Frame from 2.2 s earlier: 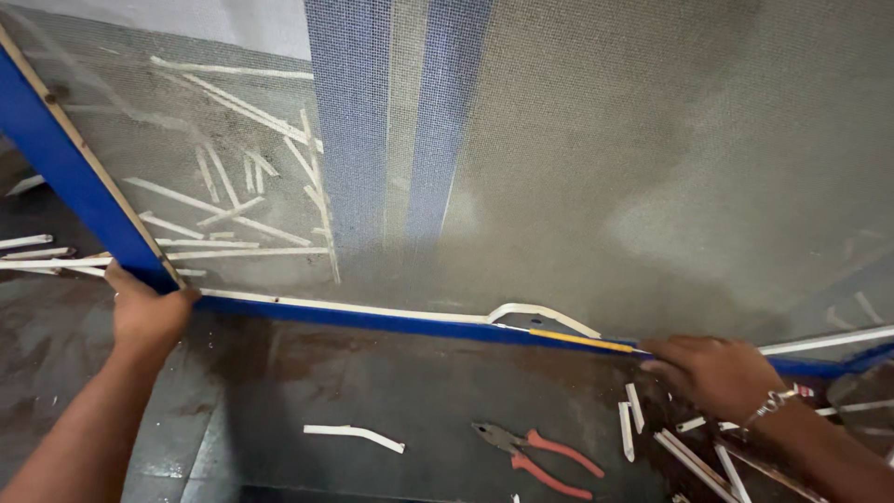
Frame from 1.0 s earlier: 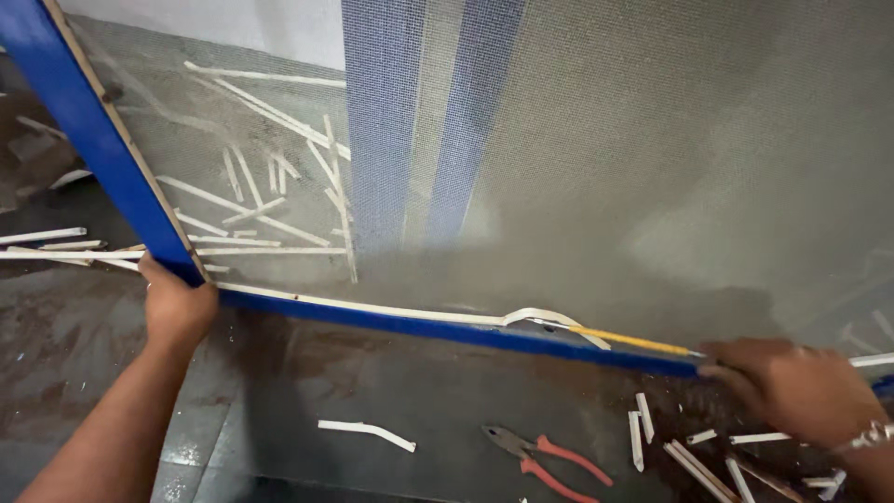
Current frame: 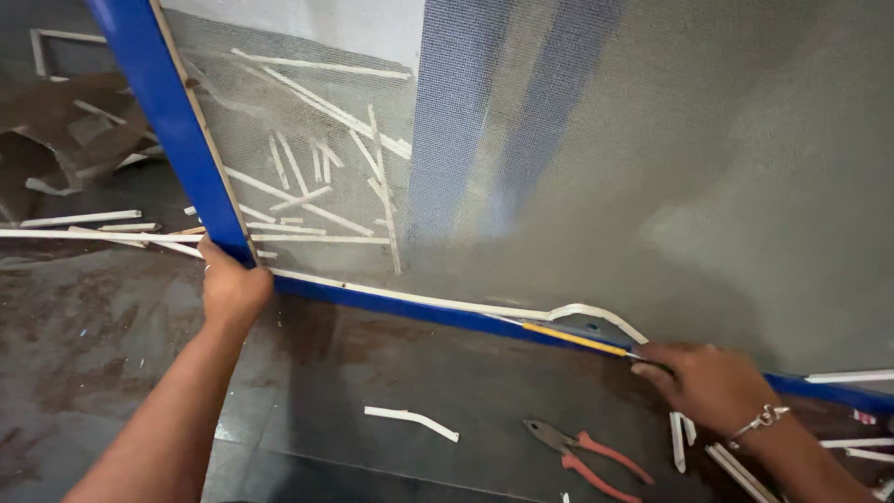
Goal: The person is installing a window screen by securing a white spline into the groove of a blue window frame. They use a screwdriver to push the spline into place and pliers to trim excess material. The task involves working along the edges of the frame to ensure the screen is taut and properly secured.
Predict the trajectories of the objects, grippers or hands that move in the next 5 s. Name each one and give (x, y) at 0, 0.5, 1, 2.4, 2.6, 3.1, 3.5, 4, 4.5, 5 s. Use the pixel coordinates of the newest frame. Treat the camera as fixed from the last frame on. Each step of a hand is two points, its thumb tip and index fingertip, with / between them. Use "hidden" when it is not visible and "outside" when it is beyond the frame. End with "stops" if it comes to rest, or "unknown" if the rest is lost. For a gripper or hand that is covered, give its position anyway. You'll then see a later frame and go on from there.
yellow screwdriver with green handle: (603, 347) (544, 322) (533, 337) (462, 306) (424, 285) (343, 268) (474, 331) (325, 236) (507, 333) (563, 387)
blue window frame with mesh screen: (573, 161) (567, 153) (567, 151) (551, 128) (557, 126) (594, 110) (589, 130) (584, 131) (612, 120) (639, 127)
left hand: (260, 267)/(205, 230) (265, 269)/(202, 227) (271, 262)/(213, 228) (275, 265)/(220, 227) (274, 264)/(218, 220) (279, 274)/(214, 223) (279, 269)/(218, 227) (275, 270)/(213, 227) (288, 269)/(214, 225) (427, 290)/(429, 285)
right hand: (629, 374)/(626, 354) (575, 338)/(571, 319) (578, 364)/(558, 332) (516, 330)/(497, 302) (492, 297)/(489, 291) (373, 225)/(376, 220) (515, 355)/(504, 328) (361, 191)/(361, 183) (554, 361)/(552, 331) (545, 361)/(560, 326)

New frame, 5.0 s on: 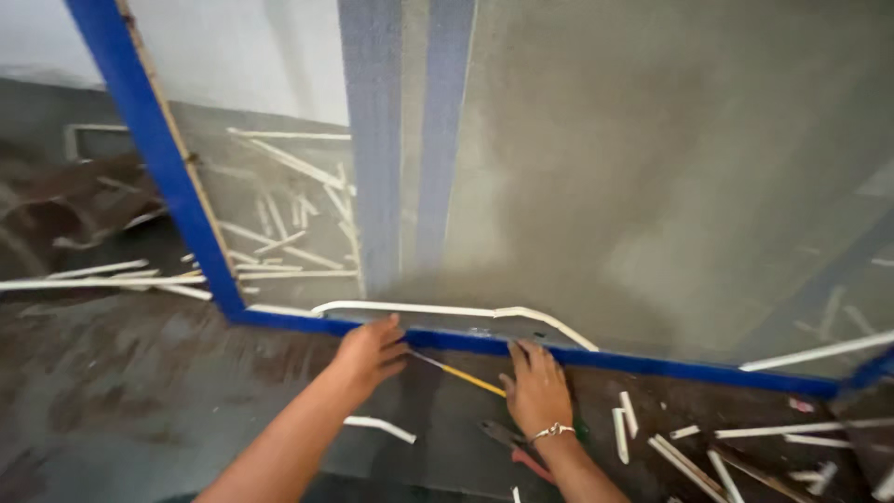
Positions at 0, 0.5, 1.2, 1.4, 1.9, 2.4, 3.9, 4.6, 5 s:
yellow screwdriver with green handle: (482, 383) (482, 383) (482, 383) (482, 383) (482, 383) (482, 383) (482, 383) (482, 383) (486, 421)
blue window frame with mesh screen: (559, 168) (565, 172) (693, 200) (688, 204) (685, 215) (732, 222) (592, 186) (691, 201) (691, 201)
long white spline strip: (461, 310) (488, 256) (580, 376) (559, 346) (614, 343) (654, 344) hidden hidden hidden
left hand: (392, 315)/(397, 314) (501, 253)/(497, 244) (573, 362)/(585, 340) (543, 343)/(541, 324) (591, 337)/(584, 329) (632, 377)/(631, 375) (493, 423)/(489, 365) (422, 440)/(409, 398) (427, 441)/(423, 395)
right hand: (503, 376)/(514, 342) (499, 369)/(507, 340) (496, 350)/(509, 315) (496, 350)/(503, 325) (494, 352)/(507, 330) (502, 355)/(516, 334) (516, 353)/(516, 337) (555, 453)/(573, 396) (529, 455)/(534, 422)

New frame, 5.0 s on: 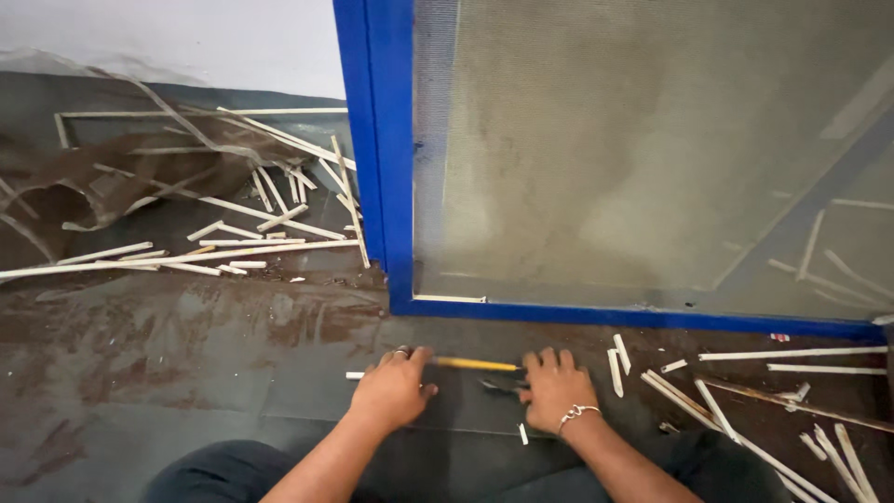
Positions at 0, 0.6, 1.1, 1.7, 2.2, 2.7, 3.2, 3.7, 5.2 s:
yellow screwdriver with green handle: (486, 365) (414, 401) (429, 416) (394, 289) (421, 263) (457, 254) (454, 244) (466, 229) (458, 246)
red-handled pliers: (511, 390) (516, 367) (566, 359) (535, 356) (524, 357) (526, 328) (528, 281) (533, 192) (549, 394)
left hand: (433, 391)/(426, 350) (481, 380)/(490, 342) (519, 419)/(512, 385) (414, 240)/(402, 275) (427, 212)/(414, 243) (493, 245)/(468, 251) (483, 238)/(467, 247) (497, 226)/(486, 235) (475, 267)/(468, 253)
right hand: (528, 398)/(531, 369) (528, 379)/(510, 352) (556, 355)/(541, 344) (520, 354)/(530, 319) (511, 364)/(513, 329) (511, 351)/(509, 328) (554, 312)/(542, 290) (535, 196)/(536, 151) (499, 219)/(511, 179)

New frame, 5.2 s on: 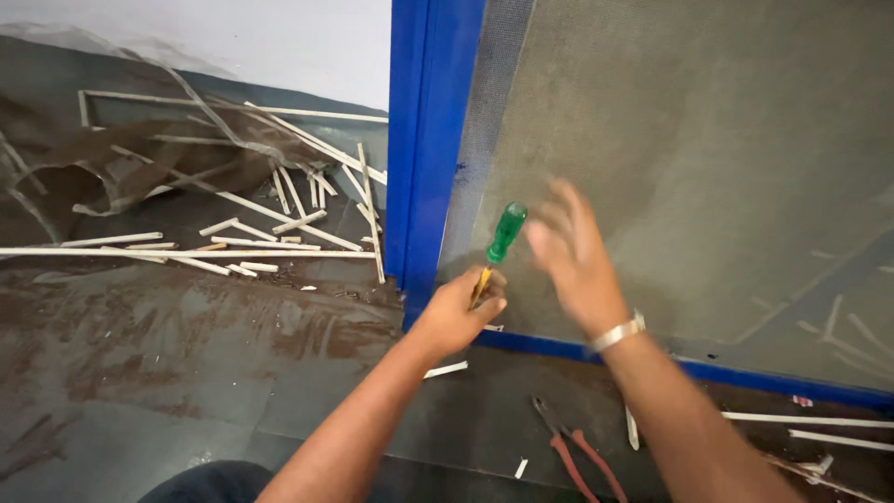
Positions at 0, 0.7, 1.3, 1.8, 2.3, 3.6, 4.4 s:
yellow screwdriver with green handle: (486, 277) (473, 350) (549, 383) (521, 348) (518, 424) (558, 363) (537, 384)
blue window frame with mesh screen: (677, 175) (662, 186) (666, 202) (672, 207) (680, 201) (660, 216) (672, 201)
left hand: (501, 300)/(494, 284) (435, 264)/(418, 261) (436, 262)/(414, 257) (434, 263)/(414, 259) (430, 259)/(415, 253) (430, 272)/(414, 266) (433, 265)/(417, 259)
right hand: (536, 256)/(550, 215) (488, 390)/(479, 376) (592, 441)/(574, 400) (540, 367)/(532, 350) (564, 465)/(552, 443) (586, 381)/(590, 375) (562, 414)/(580, 412)

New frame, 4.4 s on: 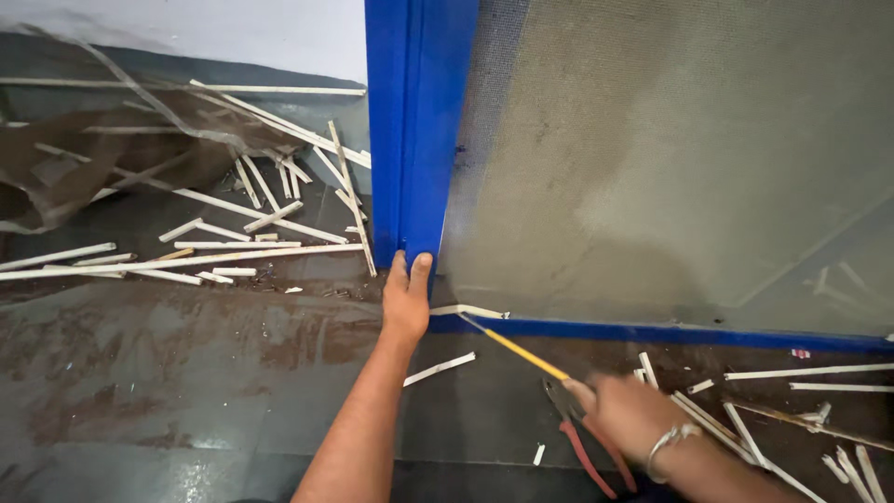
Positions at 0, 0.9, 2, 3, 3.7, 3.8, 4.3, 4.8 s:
yellow screwdriver with green handle: (545, 366) (521, 376) (542, 374) (448, 368) (462, 366) stops
blue window frame with mesh screen: (670, 161) (678, 155) (678, 149) (631, 160) (643, 161) (645, 162) (674, 175) (693, 168)
right hand: (574, 395)/(591, 389) (547, 424)/(541, 381) (580, 420)/(566, 378) (508, 361)/(483, 350) (465, 312)/(485, 306) (461, 311)/(479, 301) (568, 446)/(600, 409) (577, 442)/(567, 435)

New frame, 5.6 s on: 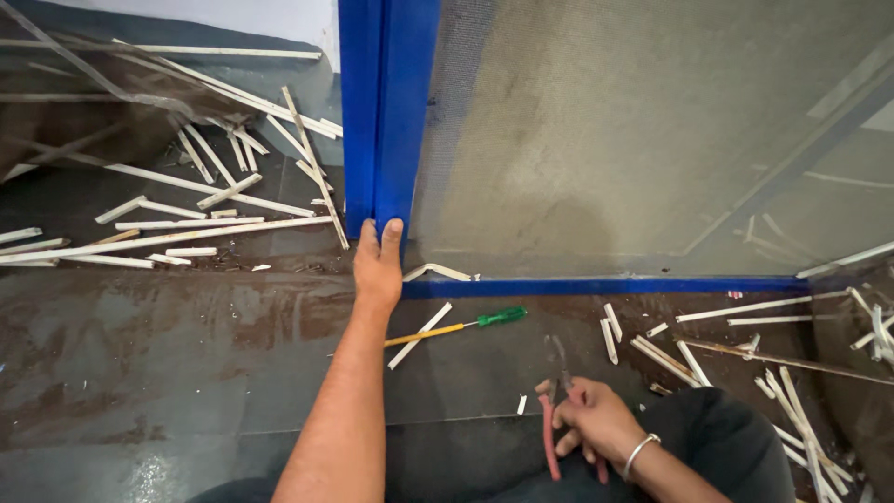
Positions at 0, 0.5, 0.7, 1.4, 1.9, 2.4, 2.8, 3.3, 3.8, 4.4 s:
red-handled pliers: (563, 402) (543, 404) (552, 408) (471, 333) (468, 322) (470, 315) (471, 308) (464, 308) (459, 308) (455, 315)
blue window frame with mesh screen: (636, 140) (646, 139) (642, 136) (623, 133) (618, 135) (619, 136) (622, 128) stops
right hand: (562, 418)/(547, 392) (544, 415)/(543, 414) (547, 434)/(548, 441) (466, 341)/(450, 346) (460, 318)/(453, 336) (479, 311)/(469, 309) (493, 313)/(467, 334) (486, 313)/(462, 333) (470, 301)/(455, 326) (460, 315)/(459, 331)

